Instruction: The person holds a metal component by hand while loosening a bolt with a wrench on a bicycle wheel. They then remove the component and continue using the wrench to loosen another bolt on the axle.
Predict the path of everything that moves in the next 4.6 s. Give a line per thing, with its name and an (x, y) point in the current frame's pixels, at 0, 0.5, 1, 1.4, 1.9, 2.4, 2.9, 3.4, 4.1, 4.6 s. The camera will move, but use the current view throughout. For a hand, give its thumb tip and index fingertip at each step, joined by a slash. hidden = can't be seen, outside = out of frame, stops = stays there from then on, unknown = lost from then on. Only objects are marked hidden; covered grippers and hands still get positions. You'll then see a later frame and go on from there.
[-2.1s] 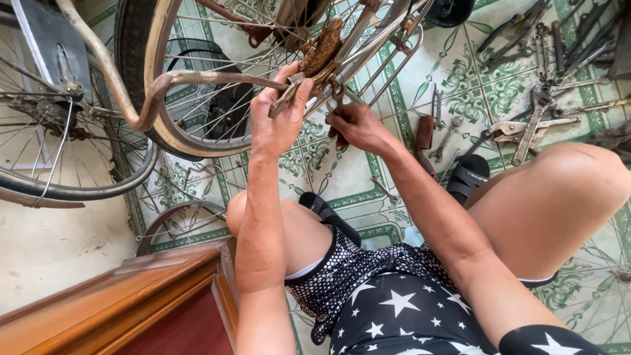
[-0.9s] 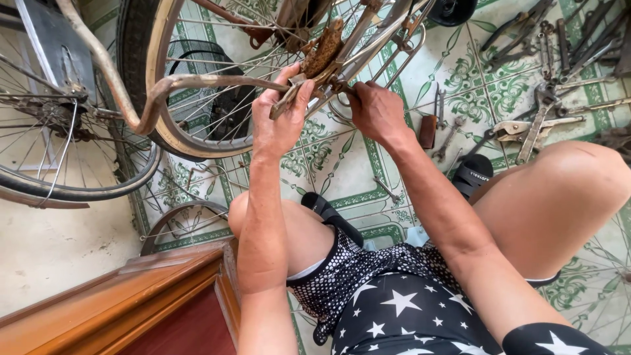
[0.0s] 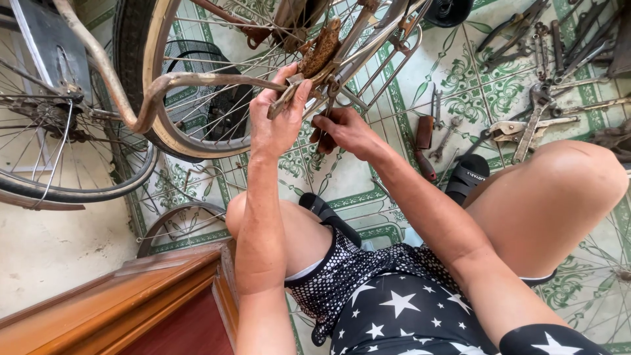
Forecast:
small metal wrench: (327, 117) (348, 99) (357, 90) (362, 89) (339, 118) (362, 80) (346, 109) (344, 110) (338, 123) (353, 103)
right hand: (317, 116)/(315, 131) (339, 100)/(348, 104) (351, 92)/(360, 93) (358, 94)/(374, 99) (328, 126)/(332, 134) (367, 79)/(376, 82) (343, 118)/(350, 127) (336, 114)/(345, 126) (329, 125)/(334, 135) (347, 107)/(358, 112)

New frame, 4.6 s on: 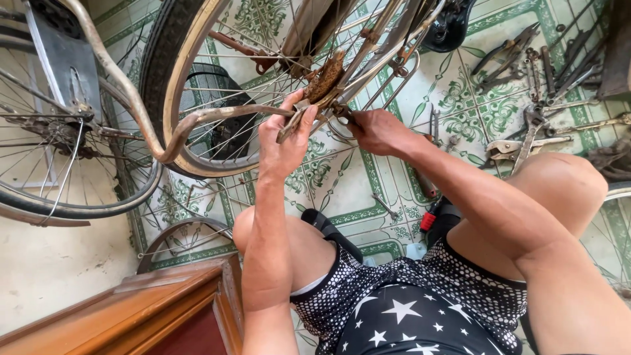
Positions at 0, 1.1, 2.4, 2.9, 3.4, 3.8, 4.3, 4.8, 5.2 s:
small metal wrench: (352, 120) (335, 147) (352, 125) (343, 131) (354, 125) (338, 141) (326, 145) (348, 123) (359, 102)
right hand: (347, 125)/(356, 129) (331, 139)/(329, 147) (347, 130)/(348, 134) (334, 133)/(337, 144) (349, 130)/(353, 136) (330, 137)/(330, 149) (324, 134)/(319, 143) (343, 125)/(345, 125) (362, 103)/(369, 104)

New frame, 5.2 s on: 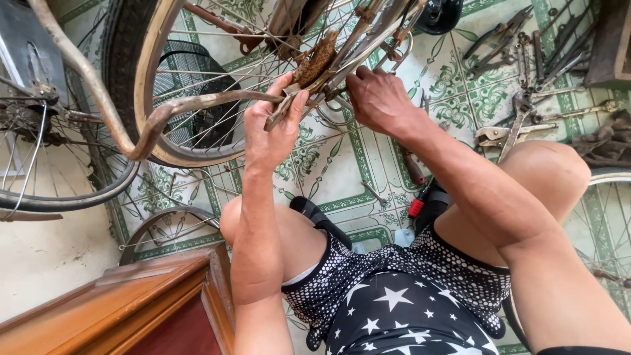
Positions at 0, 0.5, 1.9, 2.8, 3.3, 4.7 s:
small metal wrench: (349, 90) (341, 104) (341, 117) (343, 94) (344, 100) (343, 109)
right hand: (352, 90)/(359, 92) (337, 110)/(338, 112) (333, 120)/(337, 129) (340, 100)/(349, 99) (339, 106)/(345, 108) (340, 116)/(339, 112)

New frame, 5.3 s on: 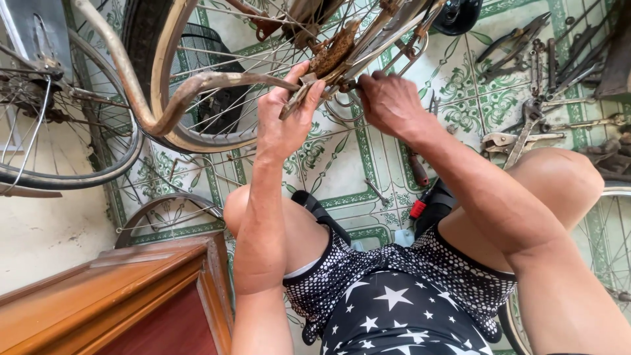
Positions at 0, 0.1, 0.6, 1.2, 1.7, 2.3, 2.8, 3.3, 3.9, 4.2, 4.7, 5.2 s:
small metal wrench: (363, 85) (346, 111) (361, 92) (339, 122) (360, 93) (361, 90) (362, 100) (366, 81) (355, 102) (367, 86) (351, 116) (366, 88)
right hand: (359, 90)/(368, 94) (341, 115)/(343, 121) (357, 98)/(367, 97) (333, 112)/(336, 128) (358, 100)/(368, 101) (357, 95)/(366, 97) (351, 103)/(360, 108) (367, 83)/(379, 85) (348, 107)/(354, 117) (363, 92)/(369, 92) (345, 107)/(347, 116) (361, 94)/(369, 93)

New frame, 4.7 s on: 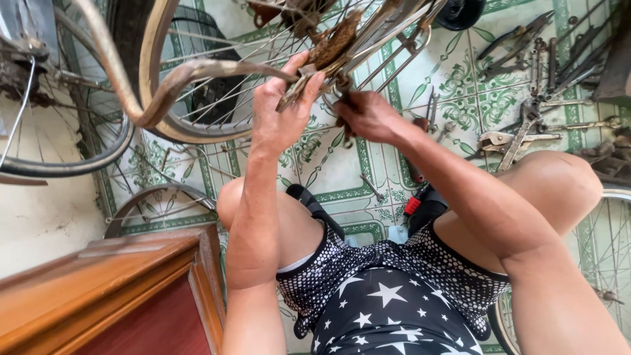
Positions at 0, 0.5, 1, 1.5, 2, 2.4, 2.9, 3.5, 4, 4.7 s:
small metal wrench: (346, 110) (362, 82) (339, 106) (363, 82) (348, 115) (349, 111) (340, 120) (363, 96) (374, 78) (339, 118)
left hand: (321, 75)/(306, 49) (318, 76)/(304, 52) (319, 77)/(304, 52) (319, 73)/(304, 49) (324, 82)/(309, 57) (321, 91)/(306, 68) (320, 85)/(305, 61) stops
right hand: (340, 101)/(342, 110) (357, 89)/(365, 87) (330, 102)/(333, 116) (353, 88)/(358, 86) (341, 110)/(345, 118) (339, 112)/(343, 121) (334, 111)/(336, 121) (355, 102)/(363, 112) (374, 84)/(373, 75) (332, 109)/(335, 123)

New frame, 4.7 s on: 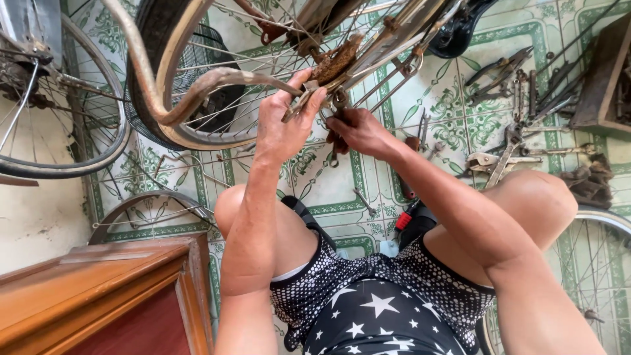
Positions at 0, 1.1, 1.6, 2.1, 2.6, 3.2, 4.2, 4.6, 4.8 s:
small metal wrench: (337, 128) (396, 86) (386, 83) (373, 91) (371, 87) (350, 116) (366, 95) (365, 90) (363, 90)
right hand: (330, 120)/(332, 133) (384, 100)/(387, 87) (386, 97)/(387, 86) (379, 95)/(379, 88) (369, 92)/(370, 81) (345, 110)/(341, 107) (359, 99)/(362, 95) (362, 94)/(362, 80) (358, 96)/(359, 83)

